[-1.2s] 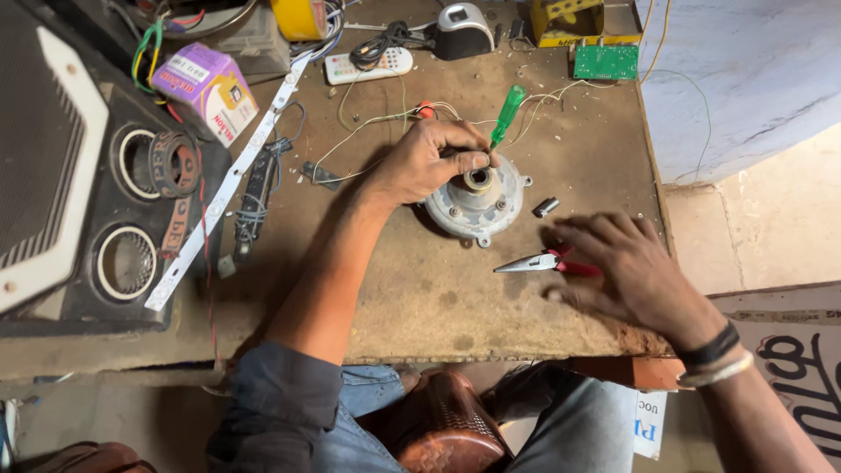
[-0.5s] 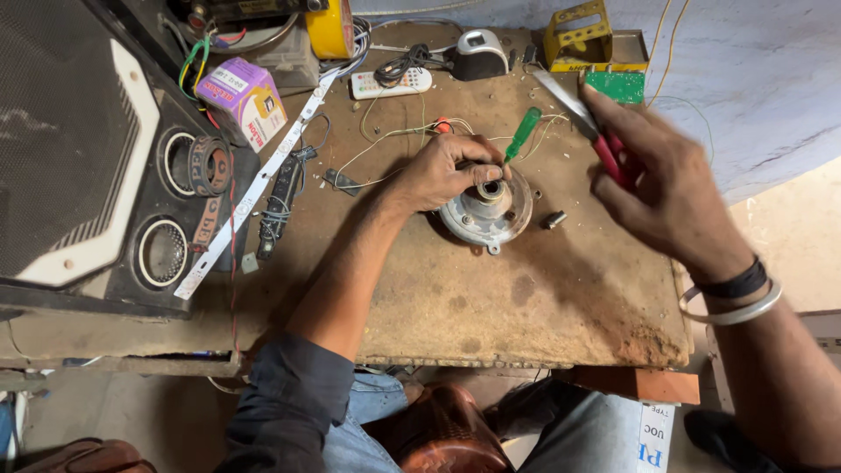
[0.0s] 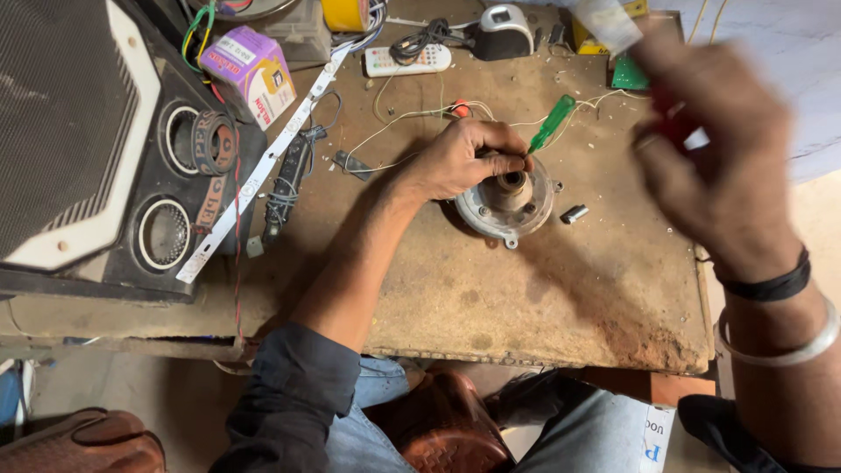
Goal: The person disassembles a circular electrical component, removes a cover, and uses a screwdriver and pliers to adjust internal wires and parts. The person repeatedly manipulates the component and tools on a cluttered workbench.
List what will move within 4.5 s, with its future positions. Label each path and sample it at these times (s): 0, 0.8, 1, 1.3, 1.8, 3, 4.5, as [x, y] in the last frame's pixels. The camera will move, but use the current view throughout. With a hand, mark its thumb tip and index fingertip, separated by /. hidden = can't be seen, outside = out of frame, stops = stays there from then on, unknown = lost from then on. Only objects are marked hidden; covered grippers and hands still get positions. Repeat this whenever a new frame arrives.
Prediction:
red-handled needle-nose pliers: [650, 79] [595, 129] [580, 134] [576, 132] [576, 132] [576, 132] [683, 49]
green-handled screwdriver: [545, 131] [546, 127] [549, 128] [551, 135] [562, 135] [530, 119] [541, 138]
right hand: [650, 121]/[620, 52] [599, 149]/[582, 96] [568, 127]/[581, 97] [551, 85]/[543, 97] [605, 67]/[583, 89] [591, 107]/[605, 82] [661, 111]/[662, 31]

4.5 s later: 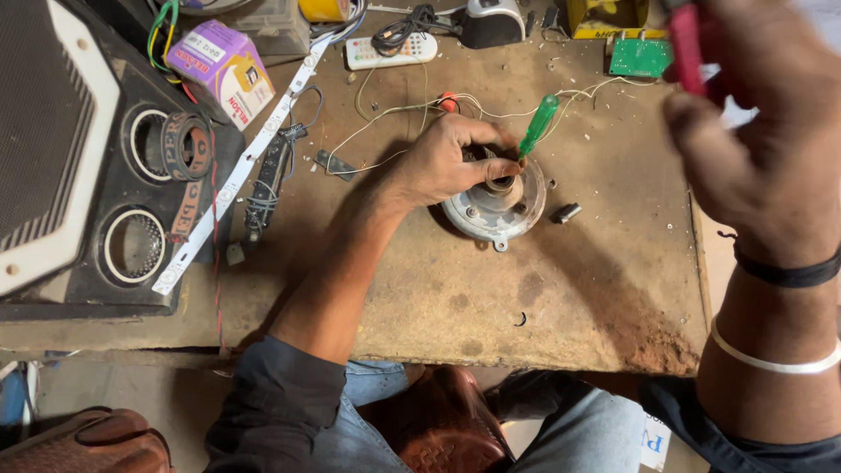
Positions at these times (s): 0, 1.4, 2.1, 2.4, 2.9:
red-handled needle-nose pliers: [686, 33] [570, 103] [577, 107] [583, 117] [589, 103]
right hand: [662, 105]/[661, 13] [574, 130]/[576, 81] [588, 154]/[602, 77] [582, 168]/[596, 78] [578, 173]/[589, 76]

